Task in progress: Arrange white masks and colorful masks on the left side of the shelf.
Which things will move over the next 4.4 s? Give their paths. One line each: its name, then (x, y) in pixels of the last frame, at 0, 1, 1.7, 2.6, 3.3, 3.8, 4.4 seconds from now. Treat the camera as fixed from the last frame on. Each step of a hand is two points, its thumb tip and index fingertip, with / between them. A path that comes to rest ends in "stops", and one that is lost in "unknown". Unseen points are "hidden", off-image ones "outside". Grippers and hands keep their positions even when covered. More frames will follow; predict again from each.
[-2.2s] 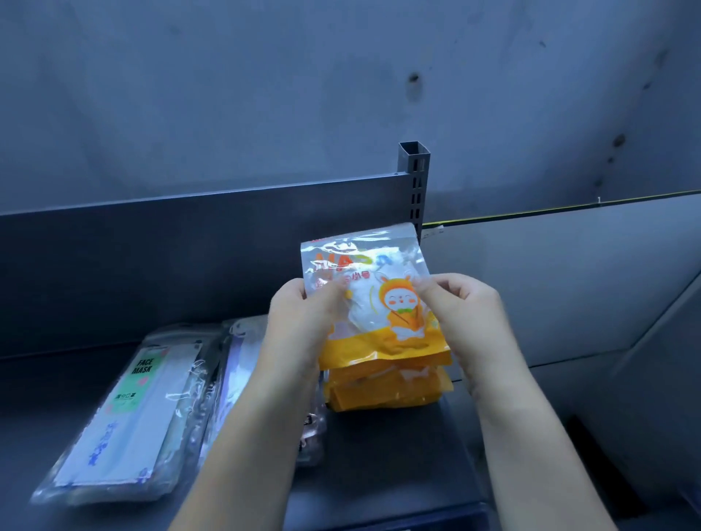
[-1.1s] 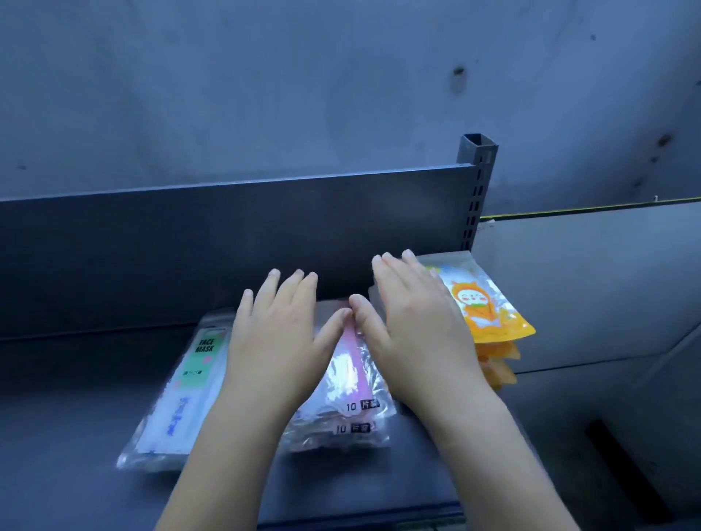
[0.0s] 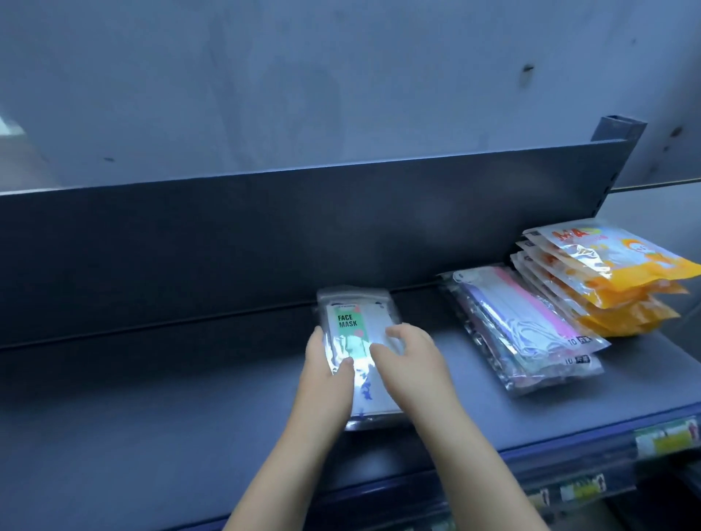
white mask packs with green label: (361, 356) (325, 361) (325, 359) (314, 362) (306, 360) stops
colorful striped mask packs: (522, 325) (522, 325) (522, 325) (522, 325) (522, 325) (511, 317) (504, 317)
left hand: (342, 360)/(335, 322) (295, 354)/(304, 319) (299, 337)/(298, 310) (291, 328)/(269, 301) (437, 298)/(404, 260) (508, 316)/(499, 318) (494, 320)/(491, 289)
right hand: (378, 343)/(382, 324) (344, 321)/(350, 302) (336, 322)/(348, 297) (310, 323)/(333, 285) (458, 290)/(473, 256) (512, 308)/(522, 288) (507, 307)/(508, 293)

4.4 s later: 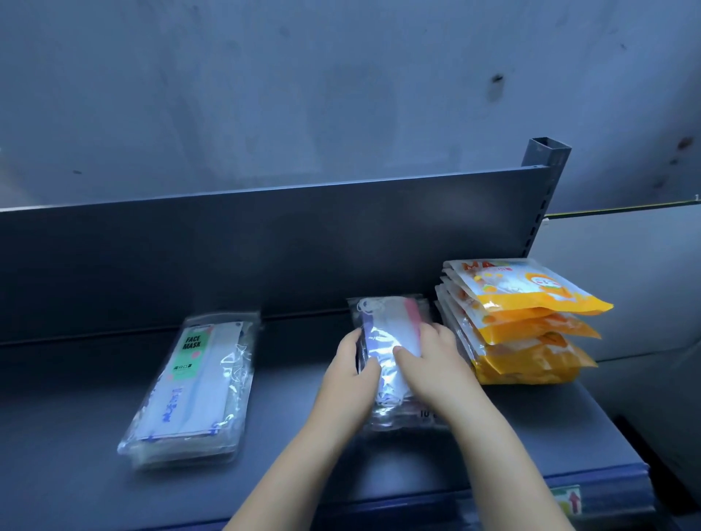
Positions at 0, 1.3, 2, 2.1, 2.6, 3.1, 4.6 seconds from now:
yellow mask pack with cartoon: (524, 286) (524, 286) (524, 286) (524, 286) (524, 286) (524, 286) (502, 291)
stack of yellow mask packs: (518, 343) (518, 343) (518, 343) (518, 343) (518, 343) (518, 343) (504, 355)
colorful striped mask packs: (392, 356) (325, 367) (324, 365) (323, 362) (323, 364) (321, 364) (304, 365)
left hand: (373, 360)/(376, 326) (292, 361)/(274, 332) (288, 353)/(287, 335) (289, 359)/(298, 338) (287, 359)/(295, 341) (292, 336)/(269, 302) (494, 283)/(466, 299)
right hand: (398, 344)/(415, 327) (341, 323)/(358, 310) (336, 329)/(355, 308) (327, 326)/(349, 302) (328, 328)/(358, 308) (326, 331)/(348, 294) (556, 300)/(541, 304)

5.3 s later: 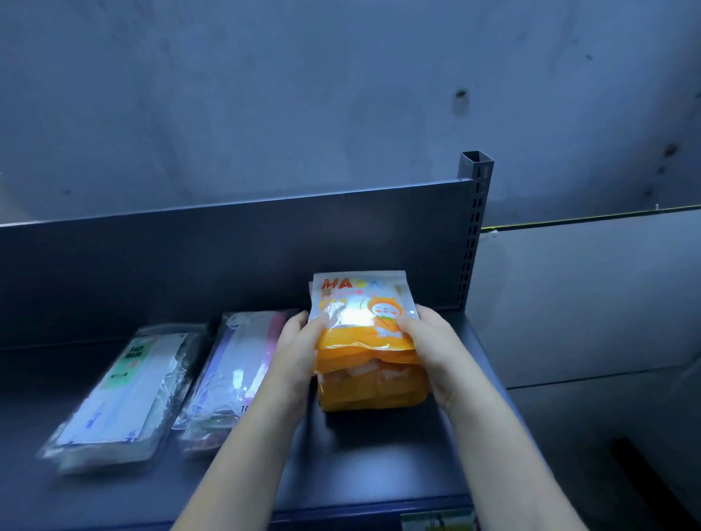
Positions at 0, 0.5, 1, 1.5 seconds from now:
left hand: (332, 314)/(335, 315) (330, 312)/(347, 318) (281, 309)/(338, 319) (274, 312)/(331, 320)
right hand: (398, 319)/(388, 314) (416, 306)/(387, 319) (426, 301)/(381, 318) (429, 301)/(396, 316)

